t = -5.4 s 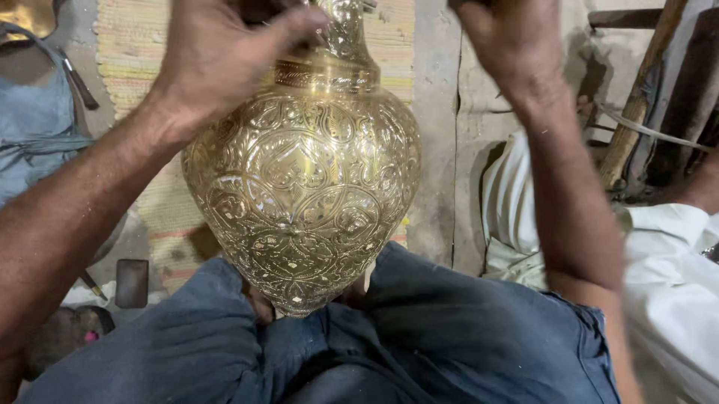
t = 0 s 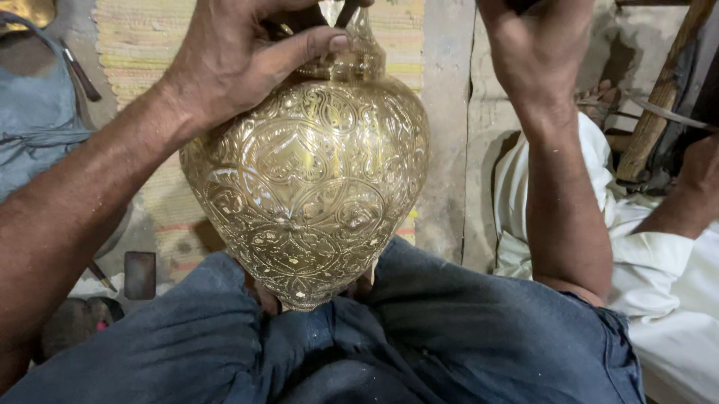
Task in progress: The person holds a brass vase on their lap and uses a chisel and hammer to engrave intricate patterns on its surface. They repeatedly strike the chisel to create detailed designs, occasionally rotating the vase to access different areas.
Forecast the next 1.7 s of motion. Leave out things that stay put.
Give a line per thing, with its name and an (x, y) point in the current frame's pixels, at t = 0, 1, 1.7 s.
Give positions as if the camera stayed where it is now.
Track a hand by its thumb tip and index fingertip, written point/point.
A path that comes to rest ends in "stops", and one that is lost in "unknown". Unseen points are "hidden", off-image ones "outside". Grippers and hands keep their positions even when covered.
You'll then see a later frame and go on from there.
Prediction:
wooden hammer: (517, 6) (494, 24) (495, 22)
left hand: (339, 36)/(328, 34) (337, 48)/(328, 43) (334, 56)/(326, 49)
right hand: outside (482, 12)/(490, 15) (486, 16)/(490, 18)

